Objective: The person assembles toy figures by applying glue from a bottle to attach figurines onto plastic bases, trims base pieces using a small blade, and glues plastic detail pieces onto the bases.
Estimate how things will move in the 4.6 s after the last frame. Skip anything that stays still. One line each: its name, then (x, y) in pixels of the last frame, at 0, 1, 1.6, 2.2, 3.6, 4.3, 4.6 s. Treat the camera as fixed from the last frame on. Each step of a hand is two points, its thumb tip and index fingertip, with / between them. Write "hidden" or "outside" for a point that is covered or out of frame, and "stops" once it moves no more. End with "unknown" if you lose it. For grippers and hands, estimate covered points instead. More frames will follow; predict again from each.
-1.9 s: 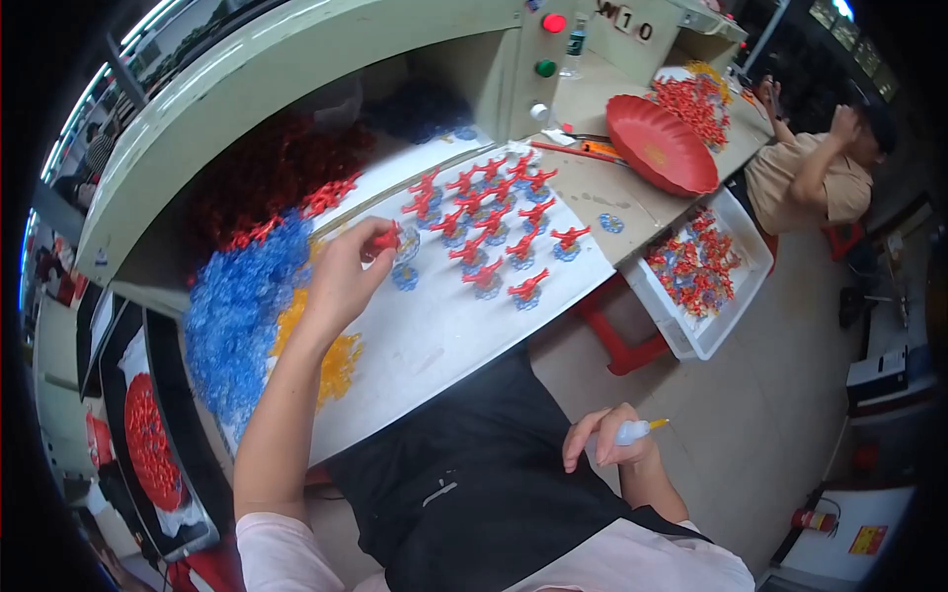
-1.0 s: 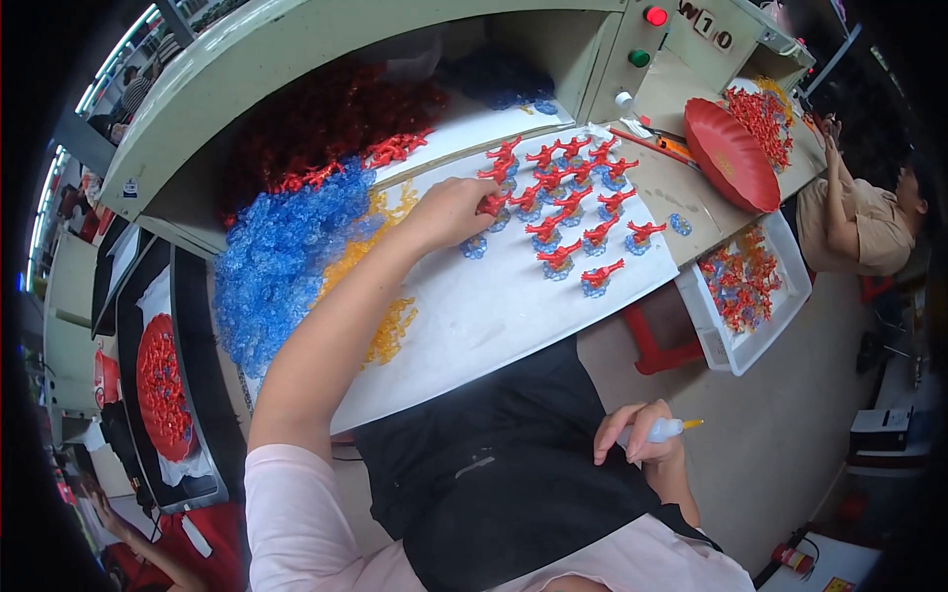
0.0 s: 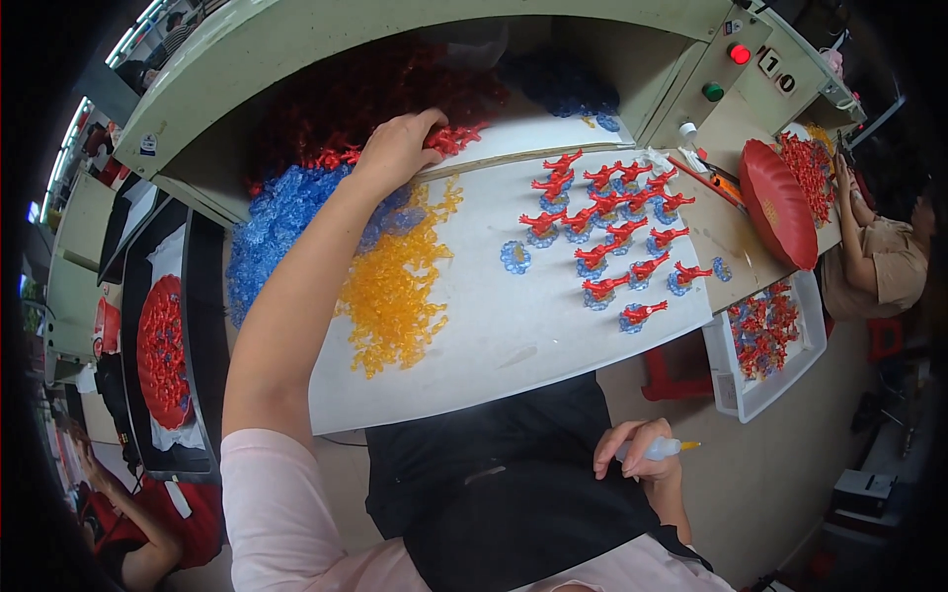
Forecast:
glue bottle with yellow nozzle: (658, 448) (625, 377) (638, 397) (587, 434) (598, 432) (582, 427) (598, 404)
red plastic figurine: (436, 138) (479, 352) (488, 369) (494, 373) (494, 374) (496, 375) (472, 360)
left hand: (436, 155)/(439, 123) (463, 360)/(480, 329) (481, 378)/(494, 353) (492, 390)/(493, 358) (493, 390)/(493, 359) (488, 387)/(497, 361) (466, 375)/(473, 346)
right hand: (629, 474)/(626, 469) (629, 399)/(640, 338) (632, 423)/(665, 366) (546, 460)/(594, 420) (547, 457)/(595, 416) (547, 453)/(594, 413) (564, 420)/(609, 389)

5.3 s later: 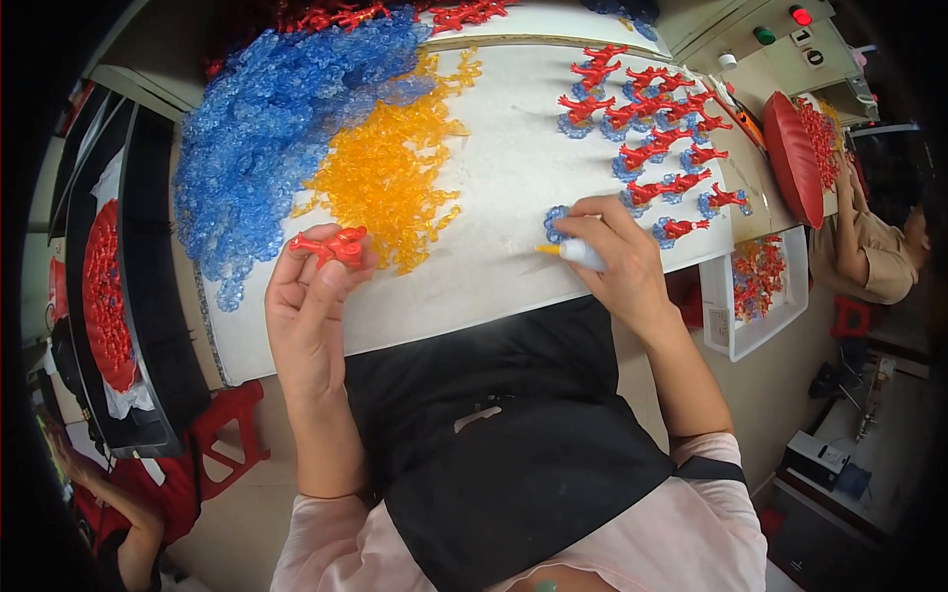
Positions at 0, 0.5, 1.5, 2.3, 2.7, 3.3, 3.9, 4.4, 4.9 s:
glue bottle with yellow nozzle: (581, 255) (621, 326) (660, 336) (659, 331) (653, 348) (651, 352) (656, 341) (654, 329) (660, 331)
red plastic figurine: (335, 247) (489, 259) (558, 300) (563, 303) (561, 296) (575, 290) (580, 282) stops
translucent blue plastic base: (558, 223) (594, 305) (605, 326) (602, 328) (599, 331) (604, 335) (607, 325) stops
left hand: (334, 265)/(333, 228) (481, 273)/(483, 236) (555, 316)/(566, 284) (561, 323)/(572, 292) (560, 313)/(569, 289) (576, 306)/(587, 284) (587, 317)/(597, 278) (593, 312)/(599, 277) (596, 313)/(603, 278)
right hand: (576, 256)/(568, 221) (606, 309)/(599, 284) (602, 333)/(610, 308) (601, 335)/(605, 309) (604, 332)/(601, 311) (623, 335)/(610, 316) (615, 329)/(612, 306) stops

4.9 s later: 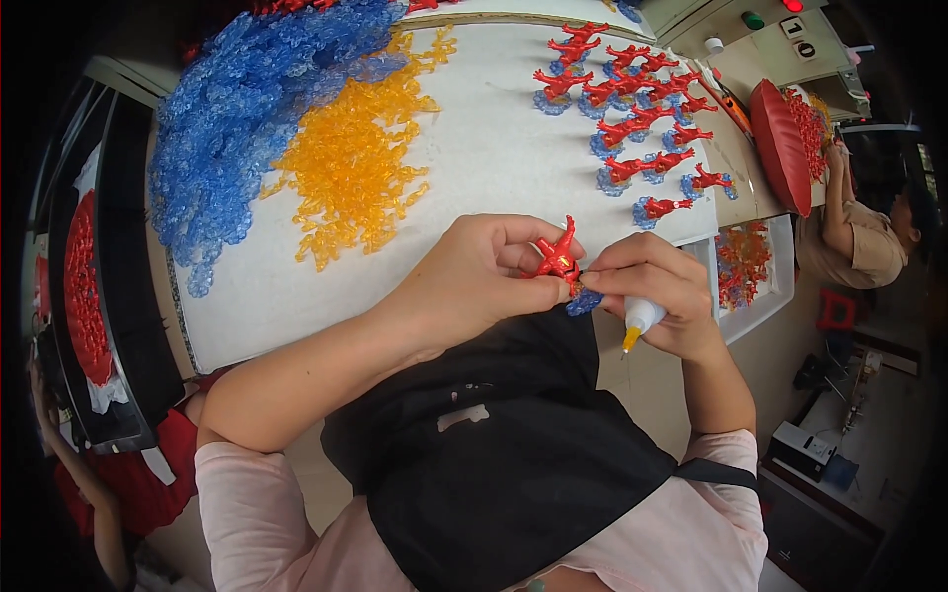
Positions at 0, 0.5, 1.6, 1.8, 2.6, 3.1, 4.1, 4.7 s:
glue bottle with yellow nozzle: (641, 314) (642, 312) (669, 291) (664, 303) (644, 317) (630, 288) (745, 269) (738, 208)
red plastic figurine: (558, 258) (558, 253) (586, 232) (585, 234) (572, 239) (566, 211) (557, 116) (568, 121)
translucent blue plastic base: (584, 300) (584, 297) (613, 281) (607, 283) (585, 289) (579, 258) (562, 132) (566, 135)
left hand: (572, 294)/(580, 258) (573, 291)/(581, 254) (597, 266)/(600, 241) (593, 269)/(599, 236) (578, 279)/(585, 240) (570, 247)/(576, 212) (522, 143)/(554, 97) (437, 160)/(457, 109)
right hand: (592, 307)/(586, 282) (590, 305)/(590, 277) (603, 290)/(619, 258) (605, 293)/(616, 260) (590, 295)/(599, 271) (582, 268)/(591, 243) (726, 242)/(735, 241) (724, 198)/(735, 181)

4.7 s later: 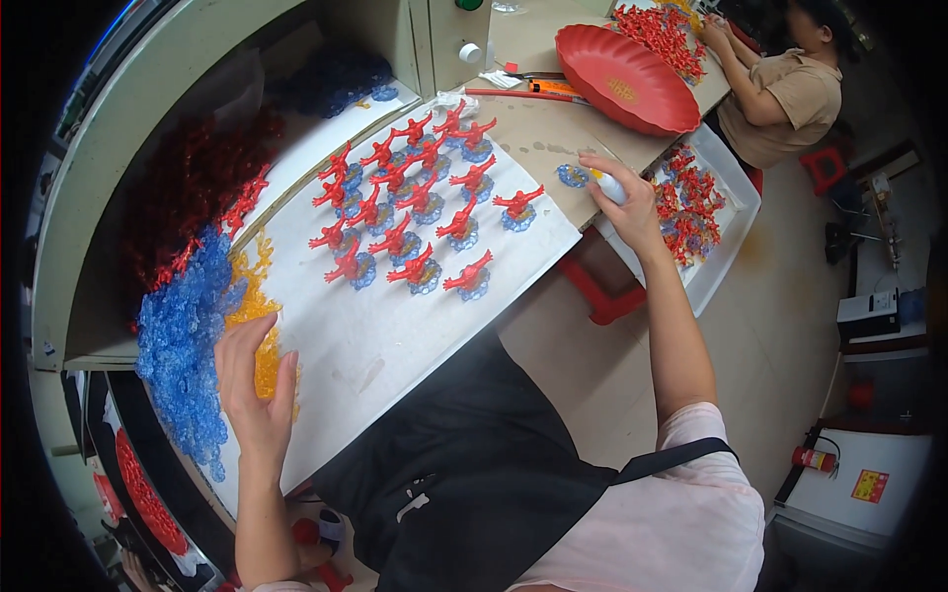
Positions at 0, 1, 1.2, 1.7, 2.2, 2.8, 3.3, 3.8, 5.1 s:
glue bottle with yellow nozzle: (609, 185) (530, 344) (385, 342) (324, 350) stops
translucent blue plastic base: (572, 175) (454, 323) (295, 392) (325, 452) (410, 423) (519, 351) (555, 208) (545, 205) (544, 204)
slim metal blade: hidden (539, 77) (539, 77) (539, 77) (565, 41) (592, 8) (620, 234) (604, 224) (596, 224)
left hand: (284, 356)/(269, 322) (465, 340)/(438, 280) (302, 400)/(279, 359) (333, 462)/(306, 419) (422, 444)/(407, 390) (531, 372)/(523, 313) (578, 218)/(583, 185) (565, 215)/(576, 184) (564, 215)/(574, 184)
right hand: (589, 186)/(587, 162) (482, 350)/(469, 322) (378, 359)/(365, 327) (369, 326)/(354, 282) (532, 69)/(533, 69) (593, 8)/outside (613, 259)/(613, 230) (600, 264)/(606, 221) (595, 273)/(602, 221)

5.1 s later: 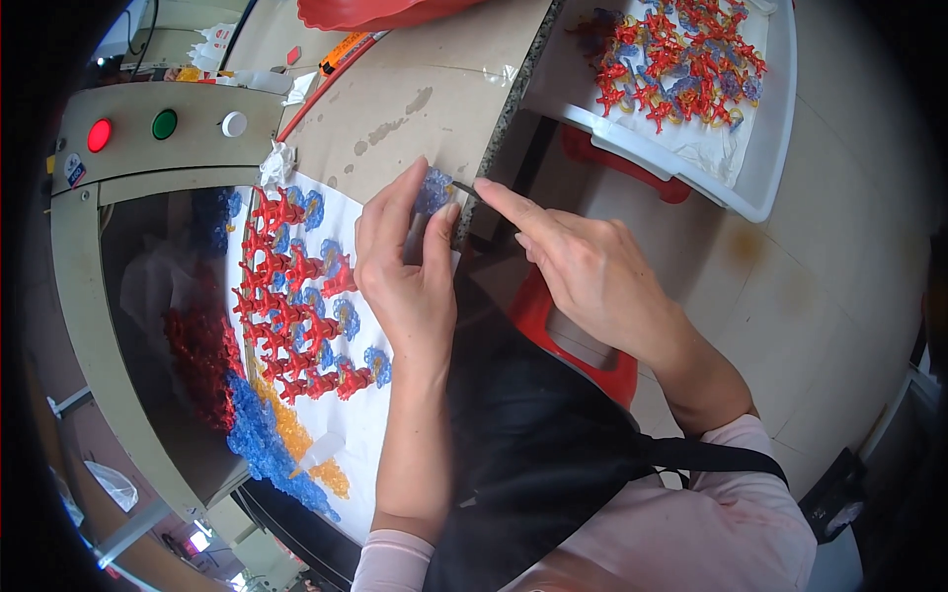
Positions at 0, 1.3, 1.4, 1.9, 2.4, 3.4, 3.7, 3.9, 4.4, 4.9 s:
slim metal blade: (486, 200) (472, 189) (472, 189) (471, 185) (506, 196) (466, 183) stops
left hand: (444, 209)/(421, 166) (441, 212)/(419, 167) (442, 212)/(419, 165) (442, 212)/(418, 168) (446, 211)/(421, 168) (427, 208)/(421, 205) (429, 209)/(421, 205) (430, 209)/(422, 205) (434, 203)/(425, 201) (438, 197)/(428, 192)
right hand: (540, 254)/(498, 184) (554, 225)/(493, 177) (555, 223)/(491, 176) (565, 223)/(486, 168) (555, 230)/(479, 175) (562, 215)/(487, 165) (559, 212)/(484, 166) (556, 218)/(483, 166) (542, 215)/(512, 168) (543, 212)/(494, 156)

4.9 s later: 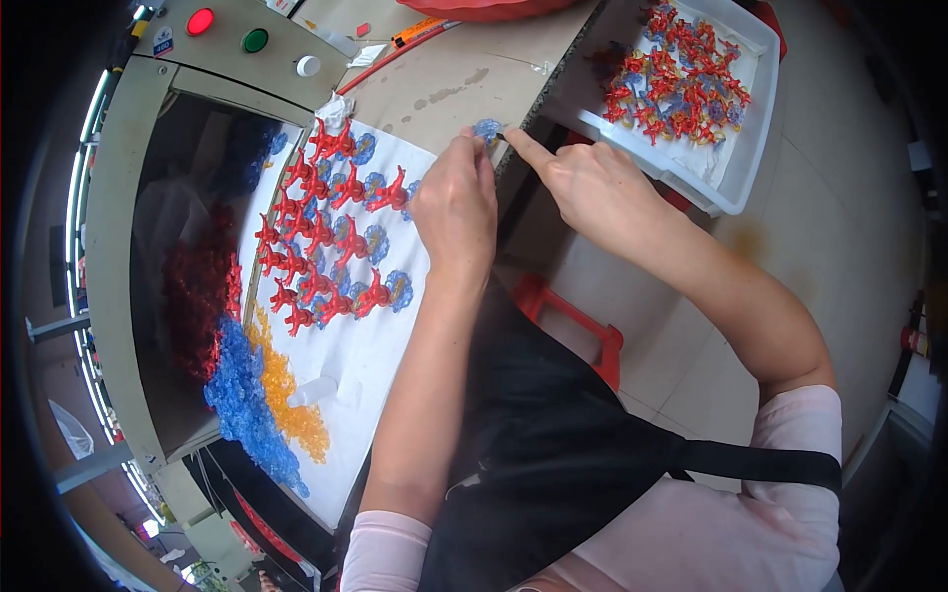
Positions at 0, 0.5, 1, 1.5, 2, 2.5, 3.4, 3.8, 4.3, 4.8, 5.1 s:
glue bottle with yellow nozzle: (314, 392) (314, 392) (314, 392) (314, 392) (320, 380) (337, 369) (341, 385) (322, 404) (321, 476) (332, 477) (335, 474)
translucent blue plastic base: (486, 133) (459, 198) (363, 372) (339, 420) (308, 449) (323, 383) stops
slim metal blade: (507, 138) (517, 100) (401, 92) stops
red plastic figurine: hidden hidden hidden hidden hidden hidden (209, 349) (325, 414) (336, 429) stops
left hand: (480, 152)/(473, 145) (451, 214)/(425, 182) (383, 378)/(371, 330) (364, 414)/(355, 371) (334, 444)/(321, 419) (351, 372)/(338, 353) (214, 352)/(199, 336) (324, 428)/(321, 405) (335, 441)/(329, 418) (343, 444)/(330, 426) (343, 444)/(331, 425)
right hand: (563, 175)/(529, 126) (554, 124)/(526, 87) (503, 95)/(456, 91) (449, 283)/(416, 284) (345, 377)/(319, 356) (365, 366)/(340, 327) (373, 382)/(345, 333) (340, 411)/(351, 346) (365, 492)/(333, 455) (381, 492)/(336, 464) (383, 486)/(336, 460)

